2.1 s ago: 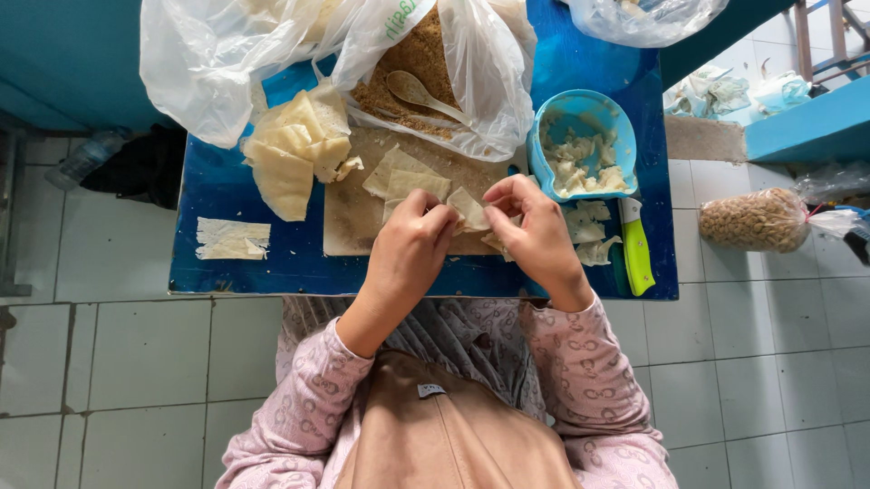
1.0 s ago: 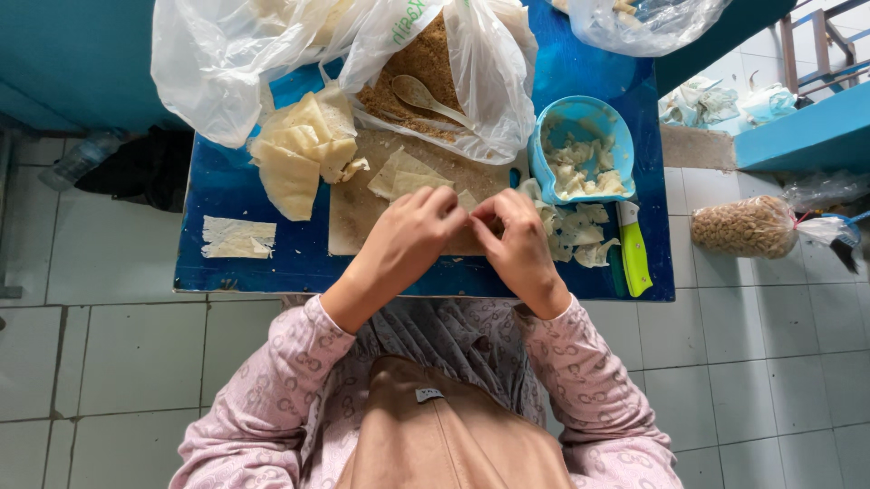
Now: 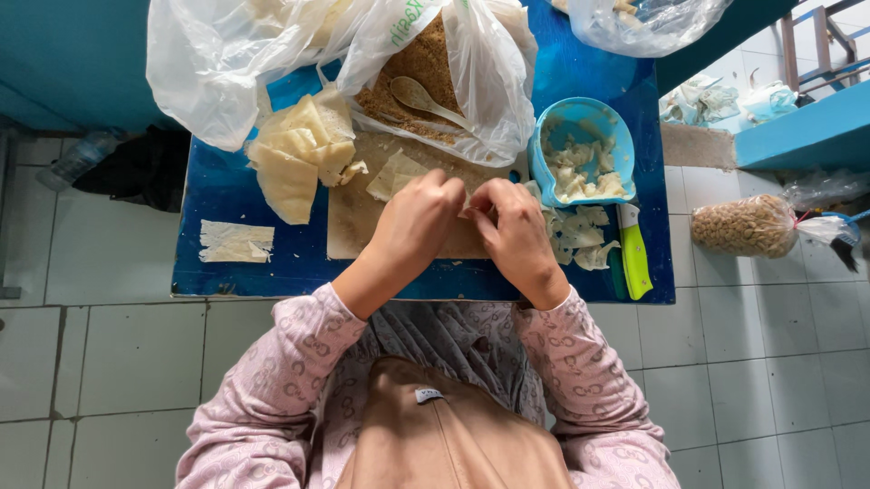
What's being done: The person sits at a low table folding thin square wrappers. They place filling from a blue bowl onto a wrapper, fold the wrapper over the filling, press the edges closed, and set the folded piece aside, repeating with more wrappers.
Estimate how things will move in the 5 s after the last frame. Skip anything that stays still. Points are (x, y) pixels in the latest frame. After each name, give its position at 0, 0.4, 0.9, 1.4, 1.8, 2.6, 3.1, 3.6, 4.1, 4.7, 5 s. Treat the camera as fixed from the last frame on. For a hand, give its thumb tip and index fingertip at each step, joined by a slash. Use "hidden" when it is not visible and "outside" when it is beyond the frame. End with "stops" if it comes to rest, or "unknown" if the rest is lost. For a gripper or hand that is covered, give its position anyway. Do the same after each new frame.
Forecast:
small translucent plastic spoon: (427, 103) (427, 103) (427, 103) (427, 103) (427, 103) (427, 103) (429, 102) (444, 93) (432, 95) (477, 194) (463, 224)
thin pale square wrapper: (465, 211) (459, 213) (458, 211) (462, 205) (480, 188) hidden hidden hidden hidden hidden hidden
thin pale square wrapper: (405, 178) (405, 178) (405, 178) (405, 178) (405, 178) (409, 192) (449, 211) (456, 208) (450, 213) (445, 216) (441, 219)
left hand: (453, 207)/(452, 202) (444, 227)/(445, 216) (433, 232)/(447, 185) (439, 215)/(463, 167) (384, 183)/(376, 140) (387, 185)/(378, 181) (406, 199)/(401, 183) (435, 213)/(431, 210) (430, 217)/(428, 201) (418, 211)/(413, 195) (415, 215)/(412, 196)
right hand: (470, 212)/(478, 206) (466, 224)/(469, 217) (466, 222)/(464, 203) (471, 215)/(471, 192) (492, 199)/(496, 195) (446, 219)/(442, 211) (468, 121)/(477, 128) (460, 96)/(460, 94) (450, 84)/(447, 88) (514, 196)/(508, 191) (494, 247)/(491, 237)

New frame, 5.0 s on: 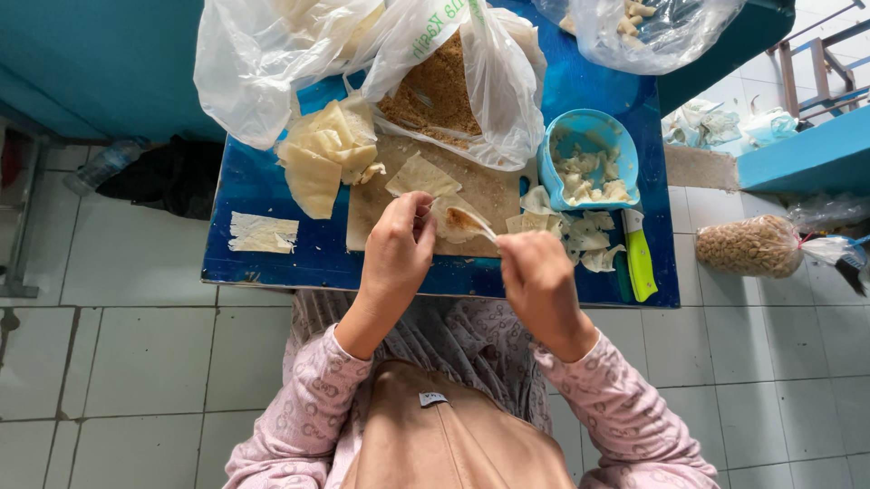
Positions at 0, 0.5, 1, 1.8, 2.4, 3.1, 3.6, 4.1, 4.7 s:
small translucent plastic spoon: (476, 227) (473, 145) (444, 114) stops
left hand: (429, 218)/(427, 200) (443, 220)/(439, 199) (449, 226)/(445, 212) (446, 230)/(445, 223) (448, 224)/(440, 219) (447, 219)/(441, 214) (435, 244)/(439, 226) (438, 240)/(445, 218) (433, 235)/(441, 207)
right hand: (505, 250)/(502, 239) (493, 190)/(488, 167) (483, 219)/(491, 216) (463, 235)/(463, 224) (463, 219)/(467, 219) (461, 221)/(462, 212) (457, 234)/(457, 227) (461, 233)/(456, 218) (460, 230)/(458, 218)

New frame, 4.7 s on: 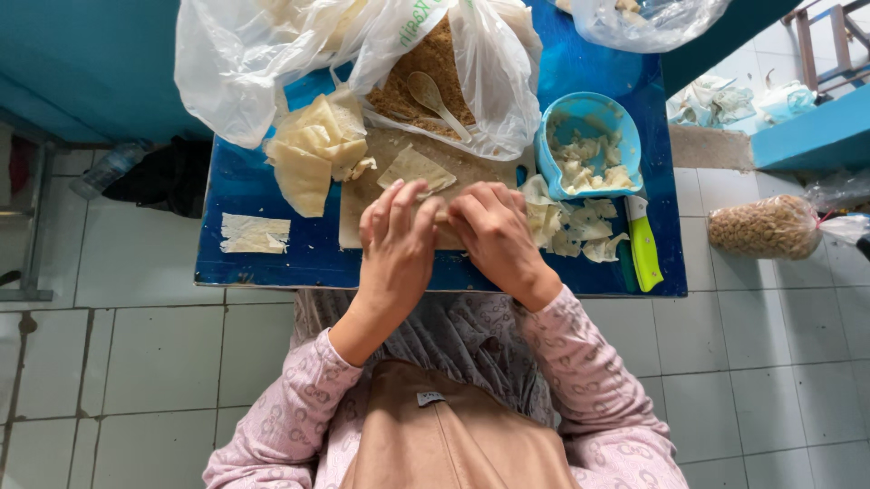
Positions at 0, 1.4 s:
left hand: (429, 228)/(436, 199) (382, 182)/(377, 177)
right hand: (457, 222)/(454, 210) (470, 194)/(463, 187)

